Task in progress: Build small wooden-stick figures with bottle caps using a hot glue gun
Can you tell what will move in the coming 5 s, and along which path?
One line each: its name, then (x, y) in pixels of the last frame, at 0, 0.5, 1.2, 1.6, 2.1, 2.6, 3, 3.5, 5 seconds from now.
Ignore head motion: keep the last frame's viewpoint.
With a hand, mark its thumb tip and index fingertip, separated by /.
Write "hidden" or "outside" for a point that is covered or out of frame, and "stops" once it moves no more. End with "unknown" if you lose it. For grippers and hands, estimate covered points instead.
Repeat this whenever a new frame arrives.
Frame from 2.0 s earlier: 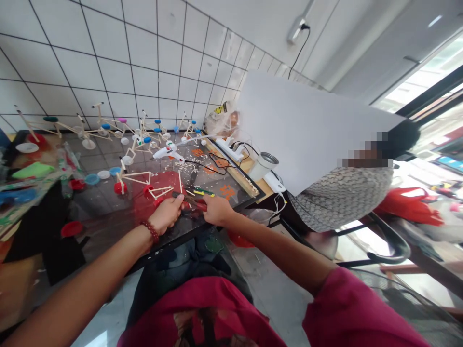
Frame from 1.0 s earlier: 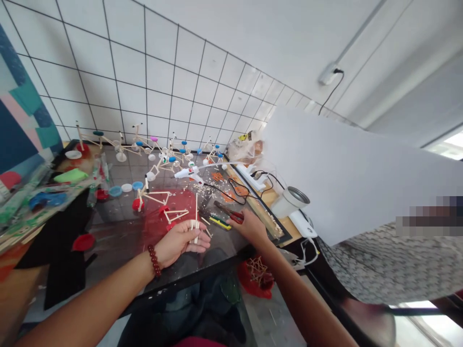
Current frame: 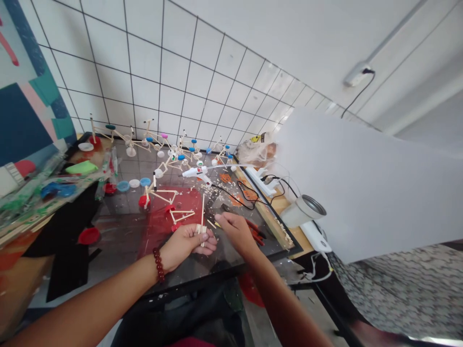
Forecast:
bunch of wooden sticks: (201, 230) (201, 232) (198, 227) (202, 231) (210, 240) (203, 233) (204, 236) hidden hidden
pair of short wooden sticks: (213, 224) (212, 224) (211, 224) (213, 231) (212, 228) hidden hidden hidden (212, 236)
left hand: (214, 234)/(213, 237) (216, 239)/(212, 243) (211, 230)/(209, 233) (214, 236)/(211, 244) (220, 245)/(216, 255) (217, 237)/(215, 244) (217, 235)/(214, 244) (147, 223)/(143, 235) (179, 224)/(174, 211)
right hand: (213, 218)/(223, 230) (207, 229)/(211, 233) (214, 227)/(211, 231) (211, 230)/(214, 235) (219, 229)/(221, 239) (198, 253)/(198, 226) (199, 250)/(197, 228) (192, 217)/(187, 215) (198, 210)/(195, 201)

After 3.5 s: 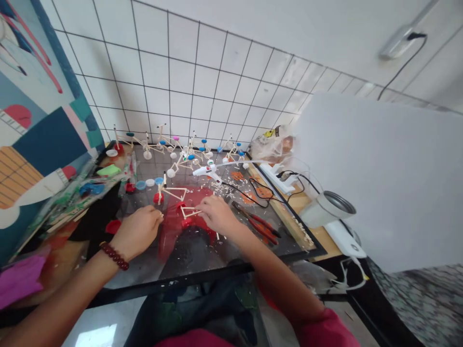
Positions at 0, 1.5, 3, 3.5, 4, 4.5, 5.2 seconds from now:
triangular stick frame with two red caps: (189, 212) (189, 209) (192, 191) (197, 195) (198, 215) (195, 221) (196, 212)
left hand: (160, 217)/(157, 227) (185, 218)/(182, 206) (189, 209)/(181, 193) (195, 212)/(188, 197) (192, 206)/(190, 201) (193, 208)/(189, 205) (186, 210)/(184, 203)
right hand: (201, 213)/(196, 211) (205, 206)/(202, 197) unknown

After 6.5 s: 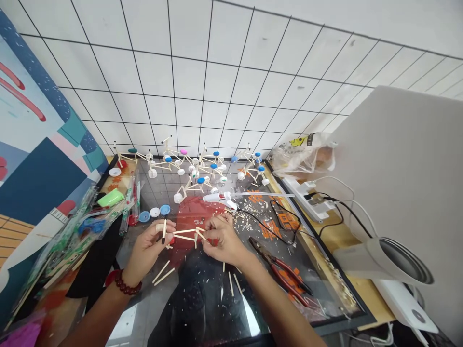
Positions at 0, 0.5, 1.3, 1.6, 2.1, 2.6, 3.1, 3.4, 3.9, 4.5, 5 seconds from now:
triangular stick frame with two red caps: (202, 235) (204, 241) (202, 243) (201, 245) (202, 250) (203, 245) (204, 246) (204, 246) (205, 245) (203, 249) (204, 253)
right hand: (205, 242)/(205, 246) (206, 240)/(204, 246) (208, 246)/(207, 250) (207, 246)/(207, 252) (206, 250)/(206, 256) (200, 249)/(207, 245) (199, 247)/(200, 248) (202, 247)/(199, 248) (208, 244)/(201, 248) (205, 247)/(203, 252) (205, 250)/(202, 257)

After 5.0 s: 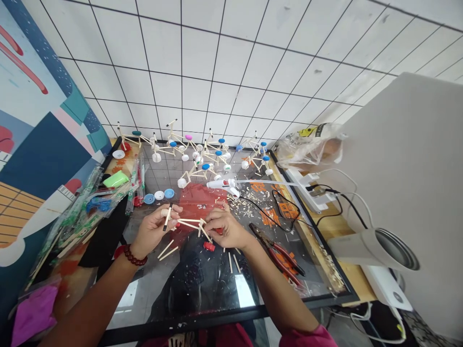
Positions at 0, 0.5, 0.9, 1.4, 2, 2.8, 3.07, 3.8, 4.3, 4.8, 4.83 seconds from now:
triangular stick frame with two red caps: (207, 234) (207, 232) (206, 228) (205, 225) (204, 223) (205, 223) (207, 225) (206, 225) (206, 221) stops
left hand: (177, 220)/(178, 221) (178, 220)/(179, 222) (177, 219)/(178, 222) (176, 218)/(177, 219) (180, 219)/(178, 211) (182, 218)/(181, 218) stops
right hand: (208, 231)/(205, 237) (202, 238)/(204, 236) (200, 230)/(203, 229) (199, 226)/(203, 227) (197, 225)/(203, 226) (201, 225)/(204, 231) (207, 217)/(205, 231) (200, 224)/(203, 231) (201, 226)/(200, 216) stops

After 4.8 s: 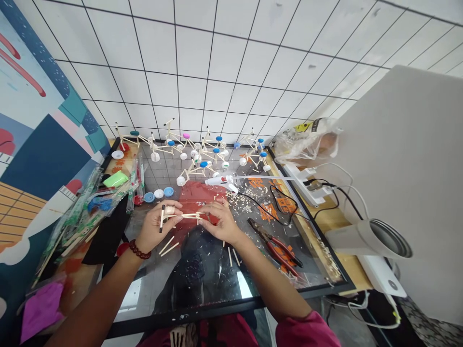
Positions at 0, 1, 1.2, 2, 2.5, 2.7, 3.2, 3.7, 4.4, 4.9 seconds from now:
left hand: (180, 215)/(181, 216) (181, 215)/(183, 218) (182, 215)/(184, 214) (180, 213)/(181, 214) (182, 225)/(178, 202) (181, 225)/(180, 205) (181, 221)/(180, 204) (181, 226)/(180, 221) stops
right hand: (198, 221)/(197, 215) (198, 217)/(200, 219) (197, 217)/(200, 218) (198, 217)/(200, 214) (195, 219)/(196, 211) (196, 222)/(197, 211) (195, 222)/(195, 214) (197, 223)/(195, 222) (199, 226)/(196, 227) (207, 226)/(208, 216)

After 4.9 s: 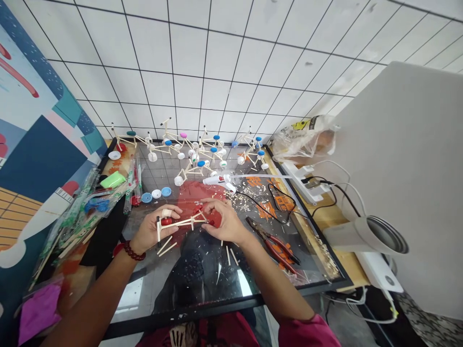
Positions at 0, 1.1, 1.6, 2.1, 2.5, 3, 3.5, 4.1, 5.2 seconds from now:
triangular stick frame with two red caps: (203, 218) (211, 205) (204, 214) (203, 215) (200, 215) (200, 214) (201, 218) (199, 220) (197, 219)
right hand: (205, 226)/(205, 215) (212, 203)/(213, 208) (201, 217)/(203, 220) (202, 220)/(202, 222) (201, 219)/(200, 222) (202, 220)/(199, 223) (200, 222)/(198, 223) (196, 224)/(196, 226) (196, 223)/(194, 224)

